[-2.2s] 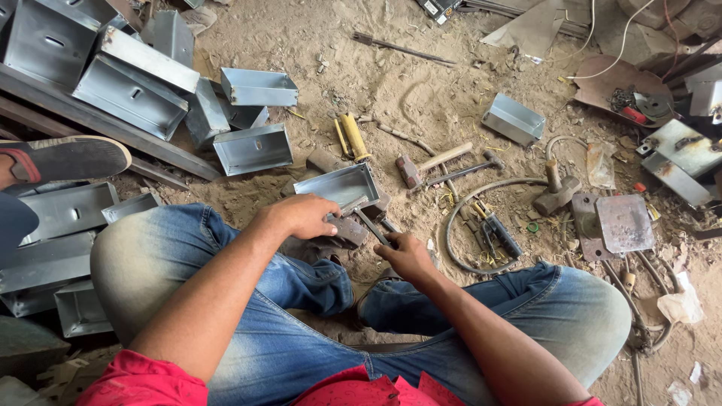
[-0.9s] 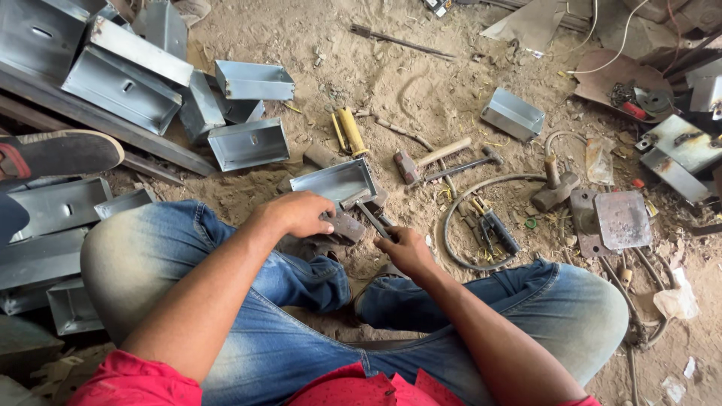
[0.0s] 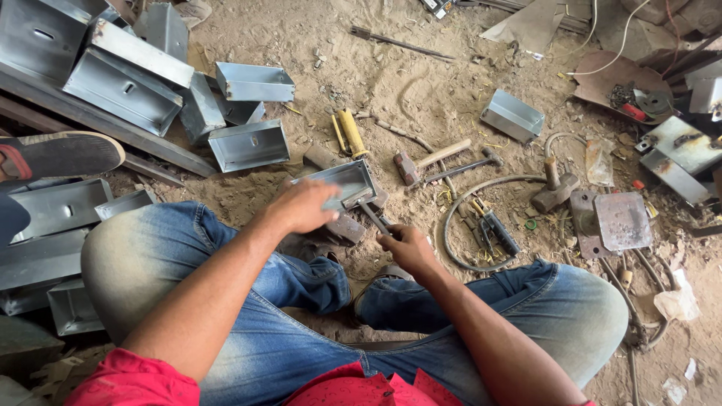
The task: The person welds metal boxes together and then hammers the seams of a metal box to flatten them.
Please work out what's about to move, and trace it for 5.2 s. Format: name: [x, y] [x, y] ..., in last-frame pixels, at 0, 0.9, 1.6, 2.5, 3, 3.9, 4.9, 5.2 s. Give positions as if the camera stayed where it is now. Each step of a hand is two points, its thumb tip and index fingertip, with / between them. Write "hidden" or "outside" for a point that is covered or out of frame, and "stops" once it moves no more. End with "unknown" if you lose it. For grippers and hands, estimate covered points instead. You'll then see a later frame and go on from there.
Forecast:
open rectangular galvanized metal box: [337, 186] [333, 194] [331, 191] [333, 189] [338, 188] [332, 180] [334, 178] [317, 177]
small hammer with thin steel handle: [379, 226] [399, 208] [381, 221] [384, 225] [412, 209] [396, 201] [404, 229] [388, 254]
left hand: [338, 218]/[340, 193] [298, 171]/[291, 151] [345, 214]/[342, 211] [343, 208]/[343, 211] [347, 201]/[351, 206] [333, 171]/[330, 166] [341, 155]/[335, 149] [362, 165]/[354, 132]
right hand: [379, 238]/[383, 235] [402, 217]/[407, 210] [383, 224]/[383, 221] [385, 227]/[387, 225] [412, 207]/[405, 207] [402, 204]/[393, 210] [402, 237]/[405, 232] [377, 263]/[385, 242]

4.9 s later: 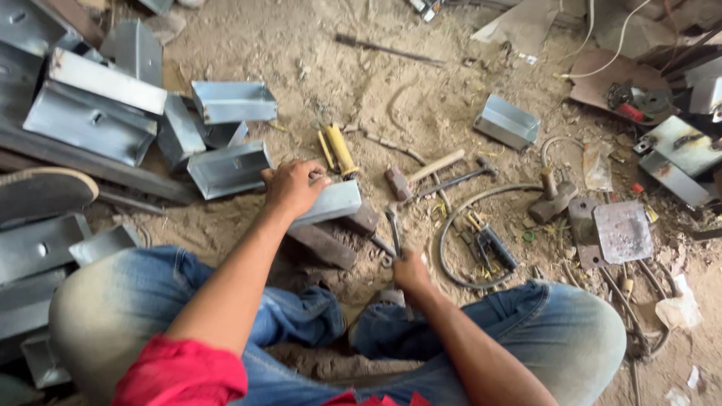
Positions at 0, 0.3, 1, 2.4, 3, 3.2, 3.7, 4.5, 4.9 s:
open rectangular galvanized metal box: [323, 203] [304, 202] [304, 202] [302, 212] stops
small hammer with thin steel handle: [398, 246] [383, 272] [366, 284] stops
black and yellow welding electrode holder with cable: [492, 242] [492, 242] [472, 233] [408, 259] [369, 252] [371, 254] [369, 257] [386, 258] [395, 253]
left hand: [328, 182]/[321, 175] [348, 204]/[339, 166] [328, 281]/[334, 252] [337, 225]/[326, 225] [327, 204]/[330, 209] [336, 216]/[341, 219] [344, 232]/[347, 226] [230, 155]/[244, 192] [247, 161]/[264, 191]
right hand: [396, 259]/[399, 253] [371, 288]/[379, 264] [463, 244]/[488, 217] [416, 236]/[389, 233] [373, 270]/[380, 226] [370, 267]/[381, 233] [369, 271]/[375, 255] [380, 265]/[380, 250] [386, 252]/[389, 245]

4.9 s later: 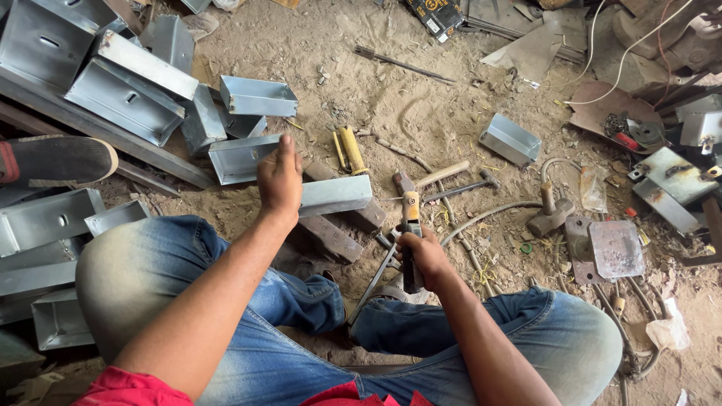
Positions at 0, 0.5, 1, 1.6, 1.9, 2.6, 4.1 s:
black and yellow welding electrode holder with cable: [412, 237] [405, 223] [394, 205] stops
left hand: [282, 137]/[294, 168] [325, 171]/[328, 183] [349, 238]/[341, 207] [344, 238]/[332, 197] [343, 238]/[332, 196] [338, 236]/[327, 194] [340, 240]/[329, 201]
right hand: [400, 240]/[403, 234] [396, 223]/[398, 218] [379, 211]/[408, 197] [377, 208]/[404, 194] [377, 209]/[403, 196] [373, 205]/[395, 192] [377, 209]/[398, 197]

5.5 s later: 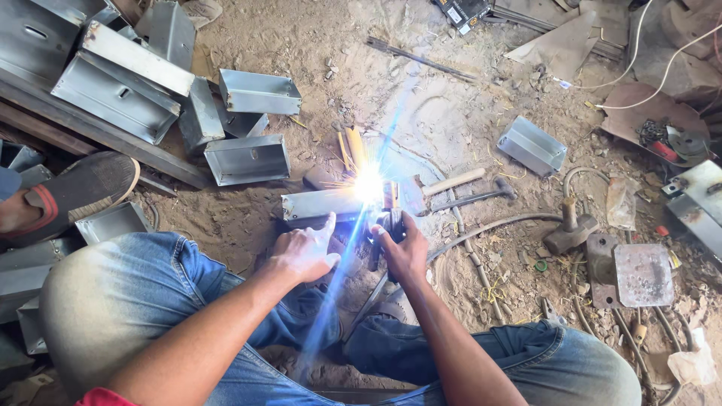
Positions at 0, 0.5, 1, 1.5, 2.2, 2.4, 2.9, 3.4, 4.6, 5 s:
black and yellow welding electrode holder with cable: [390, 221] [398, 219] [391, 220] [391, 221] [397, 223] [399, 224] stops
left hand: [337, 258]/[330, 208] [335, 260]/[329, 212] [336, 259]/[329, 212] [336, 258]/[328, 211] [344, 264]/[336, 234] [345, 266]/[335, 241] [348, 269]/[335, 248] [348, 270]/[335, 249] [348, 271]/[334, 253] [349, 273]/[335, 256]
right hand: [376, 228]/[397, 214] [385, 228]/[398, 217] [376, 229]/[401, 214] [378, 231]/[391, 218] [382, 231]/[407, 218] [383, 231]/[405, 219] [381, 233]/[406, 219] [381, 234]/[400, 222] stops

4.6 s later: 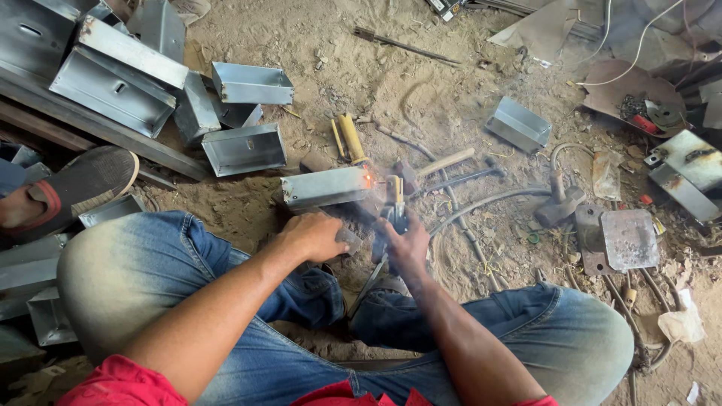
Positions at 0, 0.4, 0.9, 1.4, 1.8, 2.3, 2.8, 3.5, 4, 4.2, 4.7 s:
right hand: [380, 221]/[397, 208] [379, 217]/[395, 207] [378, 216]/[392, 206] [389, 214]/[397, 209] [383, 224]/[394, 217] [381, 226]/[389, 218] [380, 227]/[387, 221] [390, 222]/[397, 216] [382, 227]/[387, 221] [382, 228]/[388, 221] [398, 215]/[403, 207]

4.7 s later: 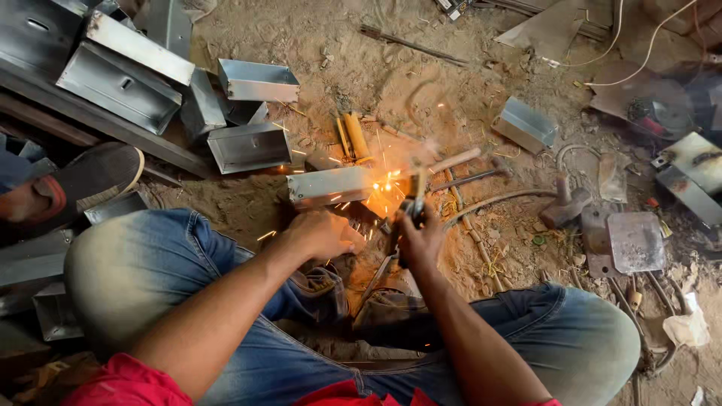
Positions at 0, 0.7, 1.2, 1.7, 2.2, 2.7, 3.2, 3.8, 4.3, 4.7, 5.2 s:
black and yellow welding electrode holder with cable: [412, 210] [427, 226] [457, 216] [485, 261] stops
left hand: [352, 249]/[342, 237] [349, 248]/[338, 233] [341, 252]/[338, 227] [344, 257]/[340, 241] [353, 266]/[351, 246] [349, 266]/[350, 249] [348, 265]/[348, 244] [359, 238]/[360, 221] [336, 190]/[333, 151] [334, 196]/[330, 158] [334, 197]/[330, 160]
right hand: [400, 211]/[406, 203] [414, 210]/[418, 215] [447, 217]/[463, 213] [399, 206]/[414, 185] [425, 218]/[429, 181] [370, 263]/[386, 215] [368, 269]/[372, 238] [373, 268]/[373, 240] stops

